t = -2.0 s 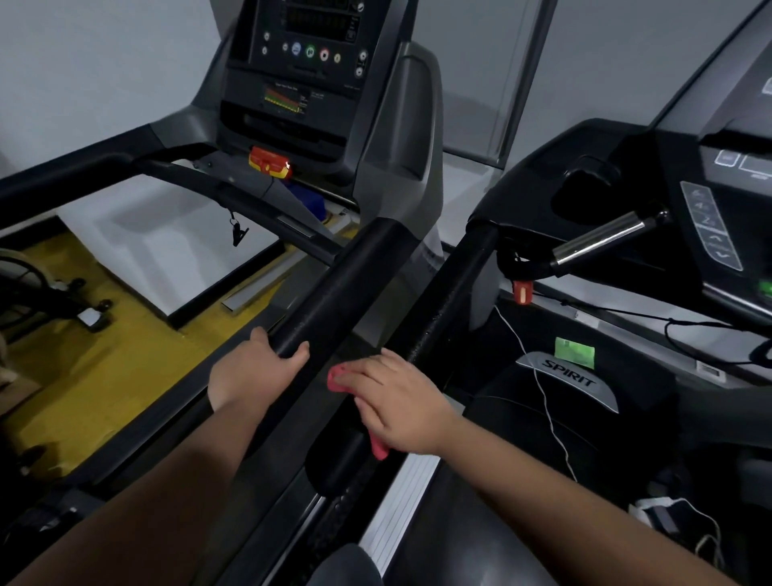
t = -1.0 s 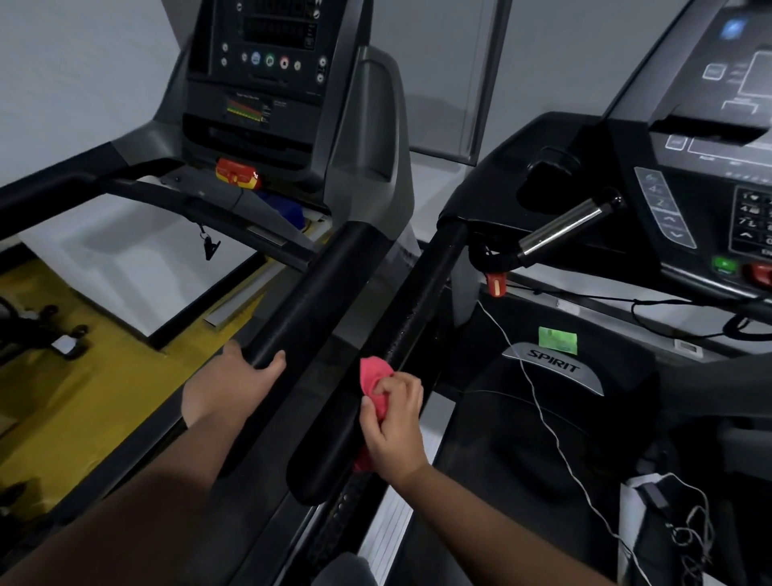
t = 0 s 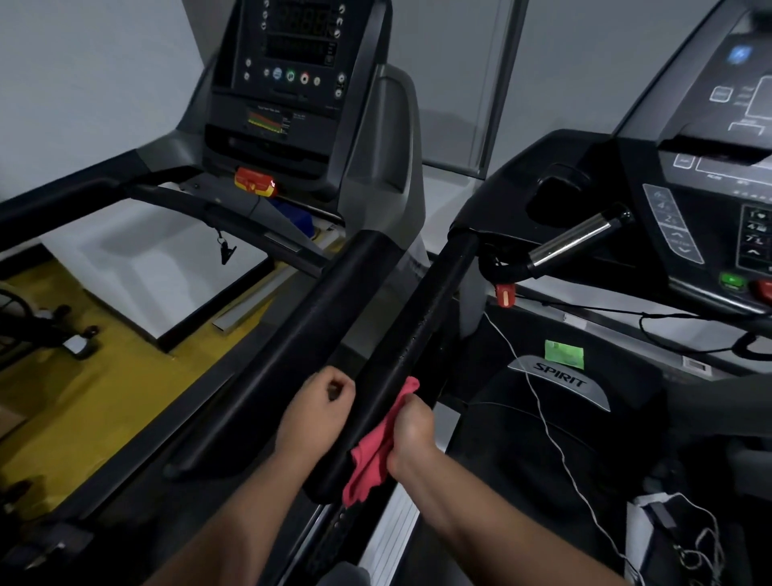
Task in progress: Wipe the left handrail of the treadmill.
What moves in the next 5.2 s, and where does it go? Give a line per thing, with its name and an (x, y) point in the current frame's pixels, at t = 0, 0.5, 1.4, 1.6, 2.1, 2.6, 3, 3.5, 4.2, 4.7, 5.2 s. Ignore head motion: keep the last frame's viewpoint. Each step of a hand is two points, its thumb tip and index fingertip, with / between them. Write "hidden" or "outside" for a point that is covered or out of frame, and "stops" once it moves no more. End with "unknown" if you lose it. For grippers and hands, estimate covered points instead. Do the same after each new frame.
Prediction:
pink cleaning cloth: (376, 445) (384, 441) (388, 396) (374, 396) (381, 406) (386, 369) (377, 381) (391, 428) (378, 448) (384, 437) (392, 440)
left hand: (353, 382)/(356, 388) (358, 368)/(354, 381) (354, 382)/(373, 395) (361, 390)/(373, 398) (330, 393)/(333, 391) (314, 398)/(325, 397) (329, 394)/(342, 395) (359, 363)/(363, 365) (358, 363)/(361, 368) (358, 363)/(359, 367) (358, 362)/(355, 362)
right hand: (393, 397)/(375, 392) (397, 387)/(379, 386) (355, 399)/(345, 391) (367, 382)/(345, 370) (355, 395)/(356, 401) (330, 363)/(335, 360) (377, 383)/(378, 369) (411, 393)/(409, 389) (390, 401)/(370, 401) (389, 391)/(370, 392) (399, 391)/(378, 395)

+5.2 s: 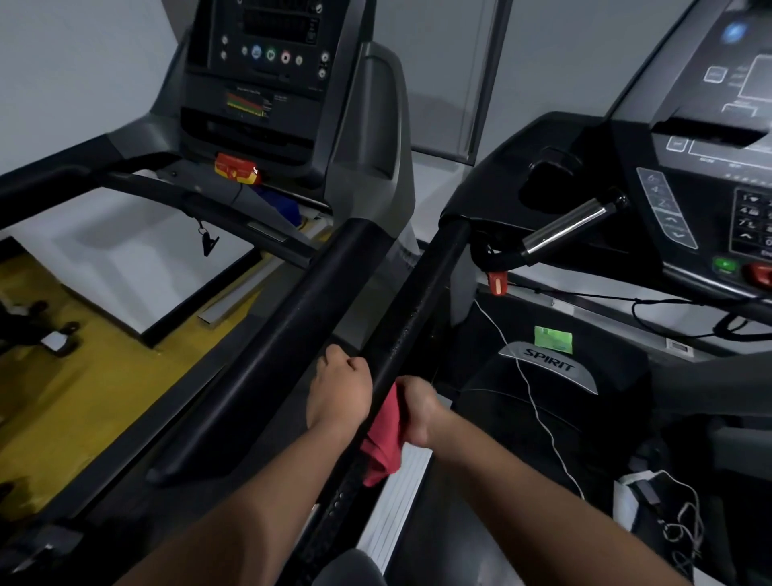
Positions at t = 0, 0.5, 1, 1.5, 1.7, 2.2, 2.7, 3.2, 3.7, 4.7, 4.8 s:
pink cleaning cloth: (385, 435) (397, 436) (382, 390) (382, 406) (367, 410) (379, 413) (386, 402) (372, 393) (373, 386) (350, 367) (357, 372)
left hand: (349, 357)/(345, 356) (348, 358)/(346, 359) (346, 358)/(342, 358) (338, 346)/(350, 354) (333, 344)/(327, 335) (374, 357)/(371, 354) (400, 354)/(357, 328) (390, 339)/(377, 361) (374, 333)/(378, 367) (365, 341)/(375, 358) (362, 335)/(374, 357)
right hand: (392, 384)/(370, 389) (395, 381)/(380, 390) (375, 382)/(375, 364) (372, 386)/(371, 358) (347, 365)/(357, 333) (384, 383)/(391, 393) (395, 388)/(375, 398) (389, 385)/(379, 389) (385, 370)/(381, 391) (382, 372)/(376, 388) (399, 372)/(389, 388)

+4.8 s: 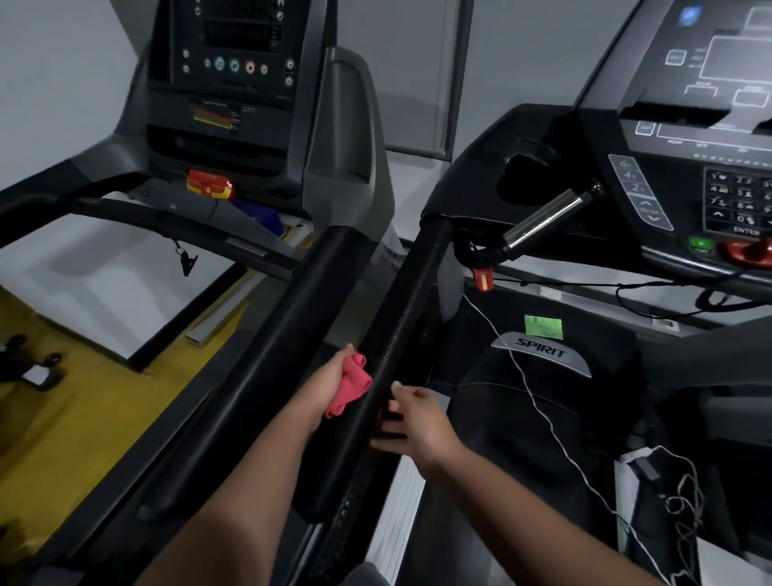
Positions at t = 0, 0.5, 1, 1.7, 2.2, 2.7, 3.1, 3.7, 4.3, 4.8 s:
pink cleaning cloth: (349, 383) (379, 387) (357, 392) (376, 410) (383, 397) (382, 430) (377, 407) (381, 412) (340, 364) (385, 413)
left hand: (350, 345)/(364, 366) (357, 344)/(349, 354) (330, 364)/(336, 356) (330, 352)/(349, 361) (337, 348)/(344, 357) (340, 348)/(343, 356) (339, 349)/(342, 356) (347, 357)/(339, 358) (339, 361)/(332, 359) (337, 372)/(339, 377)
right hand: (390, 379)/(382, 397) (361, 401)/(364, 362) (349, 400)/(364, 372) (361, 399)/(349, 373) (374, 369)/(365, 343) (373, 397)/(379, 398) (386, 400)/(381, 377) (378, 400)/(363, 391) (376, 370)/(351, 370) (376, 382)/(372, 385)

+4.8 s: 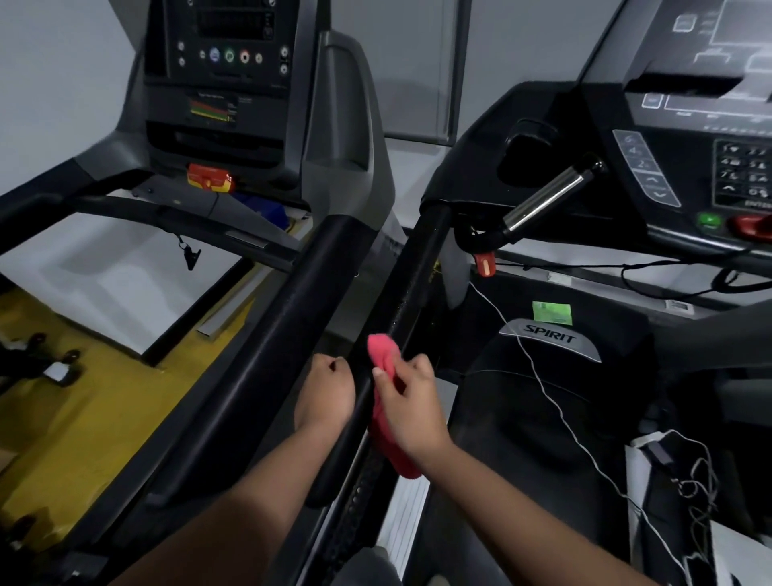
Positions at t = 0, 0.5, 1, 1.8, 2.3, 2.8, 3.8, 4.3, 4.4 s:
pink cleaning cloth: (386, 399) (379, 349) (373, 396) (363, 395) (380, 387) (383, 380) (391, 417) (387, 407) (378, 420)
left hand: (338, 360)/(341, 365) (301, 365)/(311, 363) (306, 353)/(317, 354) (281, 360)/(299, 362) (345, 343)/(350, 352) (354, 341)/(357, 348) (353, 338)/(346, 356) (353, 339)/(350, 358) (354, 338)/(352, 356)
right hand: (376, 369)/(373, 371) (323, 334)/(322, 333) (326, 379)/(319, 362) (301, 369)/(317, 377) (377, 367)/(381, 359) (364, 356)/(370, 334) (402, 358)/(399, 349) (395, 365)/(387, 353) (380, 362)/(370, 356)

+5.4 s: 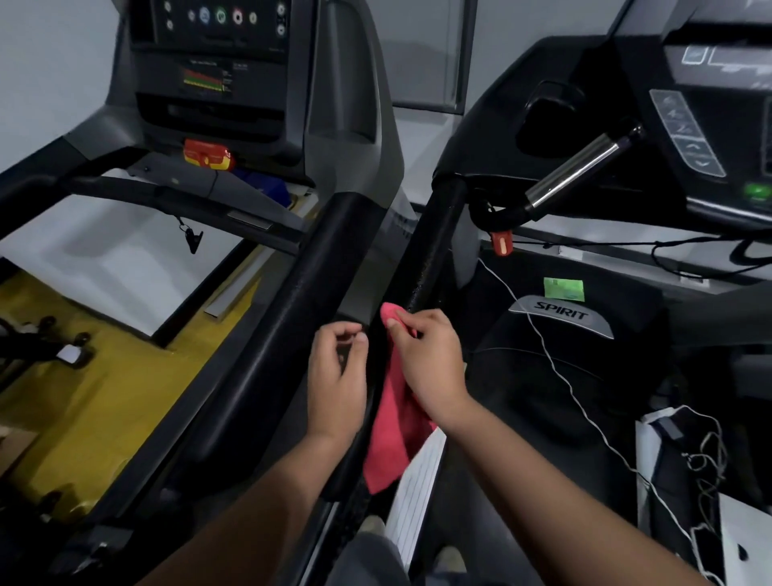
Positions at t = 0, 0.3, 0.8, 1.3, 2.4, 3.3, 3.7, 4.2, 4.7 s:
pink cleaning cloth: (393, 417) (394, 410) (394, 399) (363, 373) (352, 356) (356, 359) (378, 395) (361, 359) (391, 362)
left hand: (362, 330)/(364, 328) (388, 360)/(385, 319) (391, 318)/(372, 315) (380, 299)/(384, 327) (389, 315)/(398, 333) (378, 311)/(394, 334) (390, 312)/(354, 322) (387, 281)/(392, 320) (397, 283)/(376, 306)
right hand: (390, 313)/(392, 305) (403, 316)/(382, 308) (404, 340)/(405, 352) (396, 316)/(389, 334) (407, 321)/(400, 325) (407, 322)/(406, 335) (399, 313)/(383, 353) (403, 349)/(392, 349) (399, 344)/(391, 351)

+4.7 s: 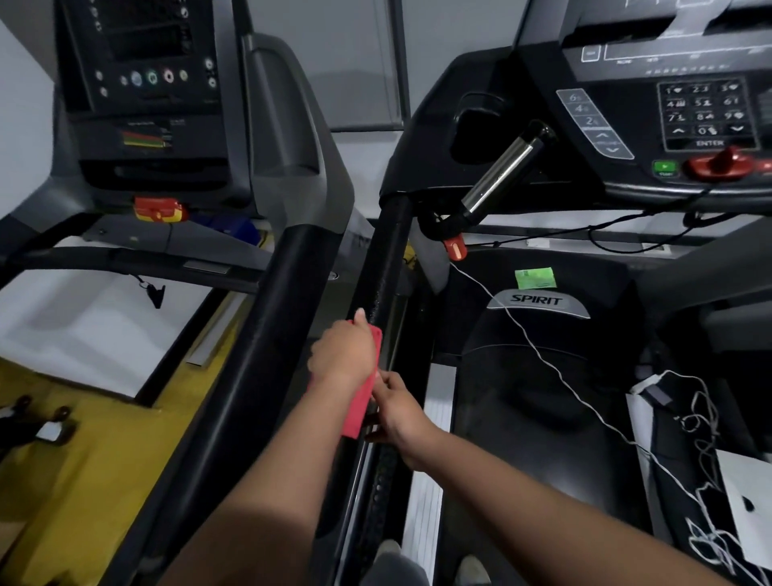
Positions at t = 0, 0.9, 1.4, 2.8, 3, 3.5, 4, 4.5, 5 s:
pink cleaning cloth: (364, 384) (329, 370) (333, 370) (371, 355) (367, 354) (378, 350) (372, 336) (377, 339) (384, 363)
left hand: (356, 307)/(342, 332) (357, 325)/(371, 345) (359, 322)/(371, 341) (340, 324)/(339, 329) (324, 325)/(344, 338) (322, 331)/(341, 334) (334, 340)/(345, 348) (333, 340)/(342, 348) (331, 332)/(340, 336)
right hand: (366, 366)/(361, 374) (371, 369)/(364, 373) (370, 369)/(363, 375) (368, 347)/(378, 334) (343, 350)/(372, 333) (377, 333)/(371, 320) (360, 321)/(367, 315) (366, 325)/(367, 316) (372, 350)/(373, 354)

